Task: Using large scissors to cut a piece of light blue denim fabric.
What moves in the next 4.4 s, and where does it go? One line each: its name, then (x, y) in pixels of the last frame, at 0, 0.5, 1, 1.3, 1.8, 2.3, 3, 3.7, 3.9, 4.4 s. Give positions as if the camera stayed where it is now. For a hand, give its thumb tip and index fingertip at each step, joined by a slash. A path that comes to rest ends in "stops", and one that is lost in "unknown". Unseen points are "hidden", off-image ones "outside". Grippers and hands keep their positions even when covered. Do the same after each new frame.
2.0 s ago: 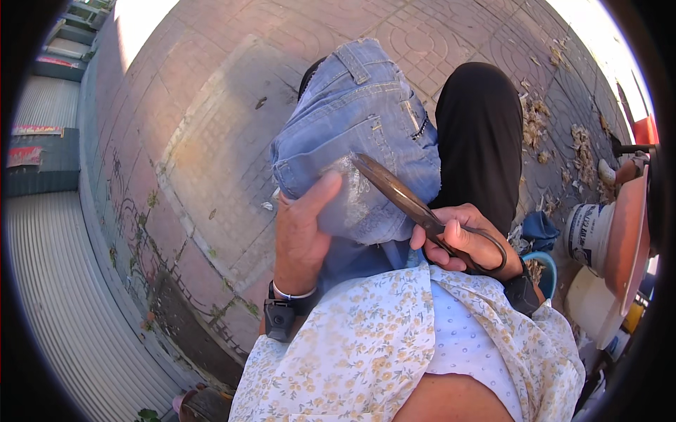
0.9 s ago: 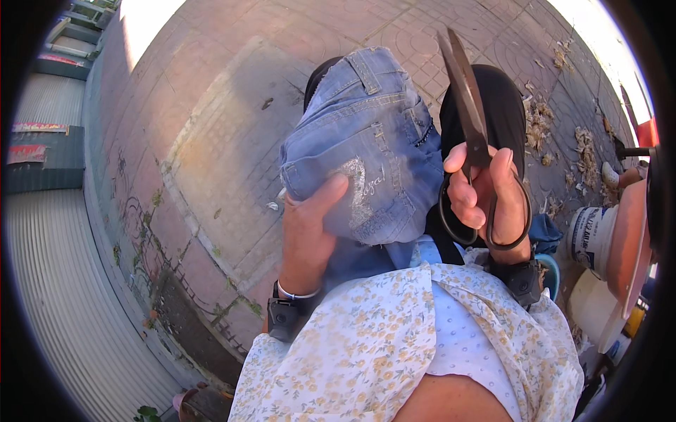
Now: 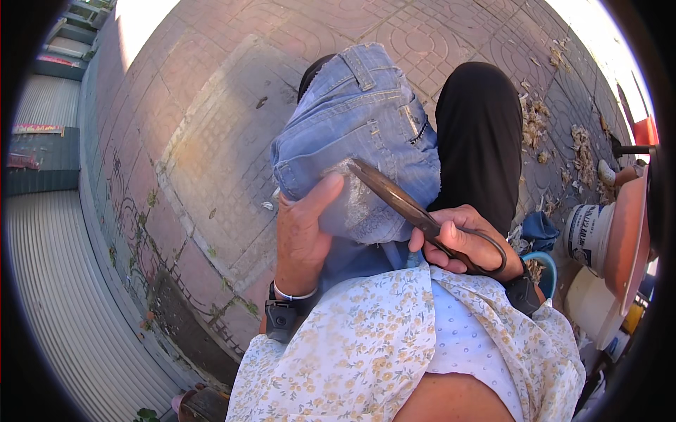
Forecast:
large metal scissors: (430, 226) (418, 223) (433, 216) (432, 221) (429, 226) (431, 213) (434, 192) (431, 225) (428, 224) (434, 202)
right hand: (444, 220)/(421, 249) (439, 208)/(412, 234) (449, 213)/(422, 239) (448, 218)/(422, 246) (443, 223)/(421, 249) unknown

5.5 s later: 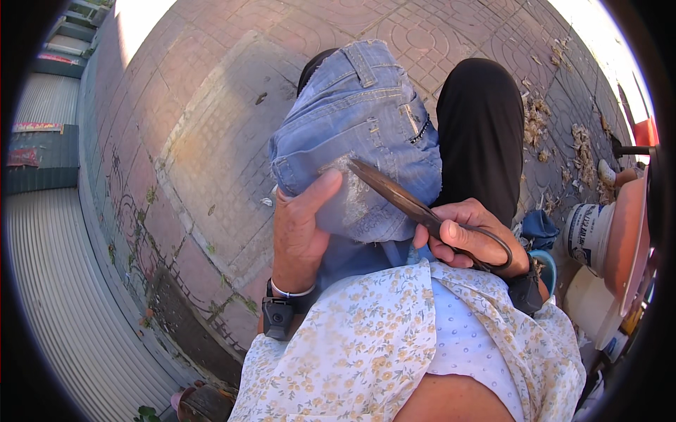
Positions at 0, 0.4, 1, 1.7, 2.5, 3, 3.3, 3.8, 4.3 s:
large metal scissors: (433, 222) (475, 137) (432, 221) (430, 223) (480, 147) (434, 222) stops
left hand: (336, 175)/(325, 138) (346, 182)/(344, 154) (335, 173)/(328, 139) unknown
right hand: (444, 221)/(425, 247) (494, 131)/(444, 154) (449, 216)/(423, 243) (443, 221)/(423, 248) (509, 141)/(453, 162) (448, 222)/(424, 243) (445, 224)/(425, 246) stops

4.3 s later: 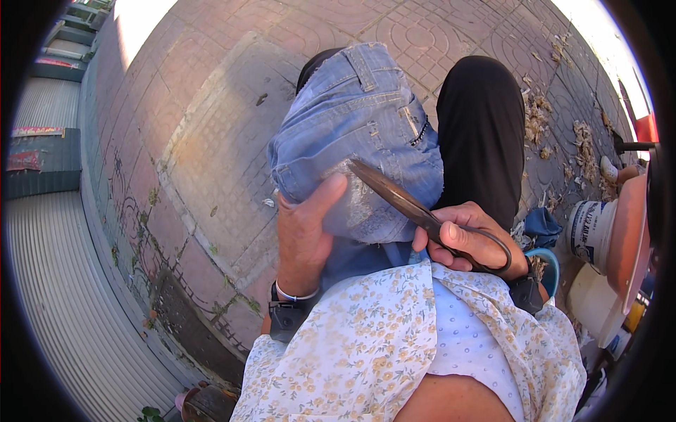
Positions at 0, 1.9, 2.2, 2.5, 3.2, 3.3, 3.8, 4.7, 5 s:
large metal scissors: (433, 225) (435, 224) (462, 151) (436, 213) (438, 226) (438, 226) (438, 228) (436, 227) (431, 229)
left hand: (341, 176)/(332, 141) (343, 181)/(335, 144) (349, 182)/(345, 151) (345, 182)/(334, 146) stops
right hand: (442, 223)/(425, 250) (450, 219)/(427, 249) (481, 145)/(435, 172) (456, 216)/(426, 238) (455, 228)/(427, 248) (456, 231)/(428, 247) (452, 232)/(427, 247) (451, 229)/(426, 250) (442, 226)/(420, 250)

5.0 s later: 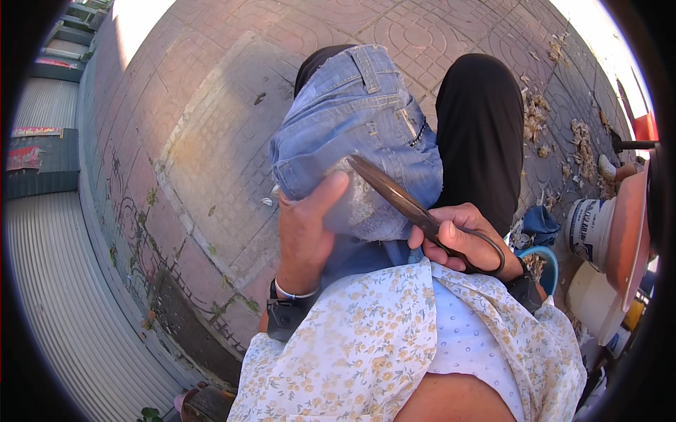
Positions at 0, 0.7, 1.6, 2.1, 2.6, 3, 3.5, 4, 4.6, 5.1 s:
large metal scissors: (430, 225) (441, 192) (434, 223) (439, 199) (439, 222) (437, 220) (437, 223) (437, 226) (432, 223) (425, 219)
left hand: (342, 175)/(335, 141) (342, 176)/(336, 142) (338, 176)/(327, 140) (337, 174)/(332, 142) (332, 170)/(329, 141) (334, 170)/(329, 140) (335, 171)/(329, 141) (334, 170)/(328, 140) (334, 167)/(331, 137) (325, 163)/(321, 134)
right hand: (442, 222)/(419, 246) (463, 193)/(427, 215) (446, 223)/(426, 246) (467, 187)/(430, 216) (458, 218)/(428, 241) (451, 216)/(429, 243) unknown

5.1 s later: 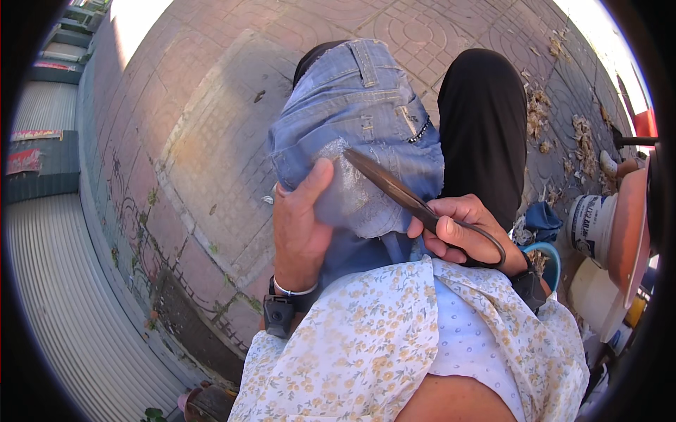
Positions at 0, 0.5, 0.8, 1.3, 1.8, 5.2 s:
large metal scissors: (428, 216) (429, 215) (430, 221) (430, 186) (437, 222) (436, 190)
left hand: (323, 159)/(319, 129) (327, 168)/(323, 133) (325, 165)/(319, 131) (336, 172)/(330, 138) unknown
right hand: (440, 216)/(418, 236) (440, 215)/(419, 239) (441, 222)/(424, 245) (441, 184)/(414, 216) (448, 223)/(428, 248) (462, 183)/(422, 212)

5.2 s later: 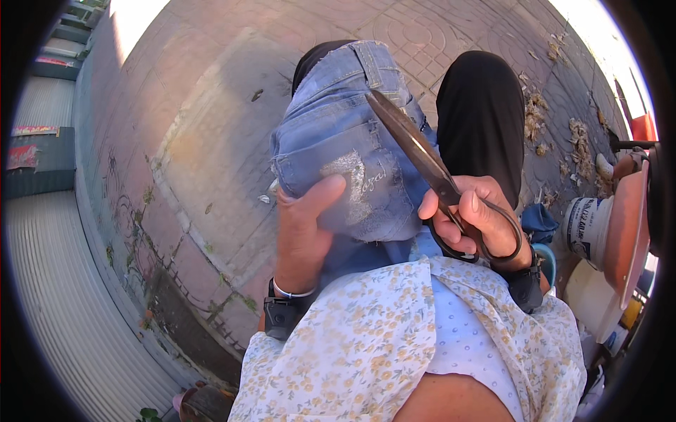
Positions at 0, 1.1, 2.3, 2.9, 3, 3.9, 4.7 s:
large metal scissors: (447, 188) (436, 200) (416, 205) (431, 220) (432, 220) (462, 152) (432, 220)
right hand: (473, 181)/(431, 209) (451, 200)/(426, 230) (450, 186)/(412, 214) (447, 219)/(423, 241) (445, 222)/(424, 243) (480, 150)/(435, 177) (442, 221)/(424, 244)

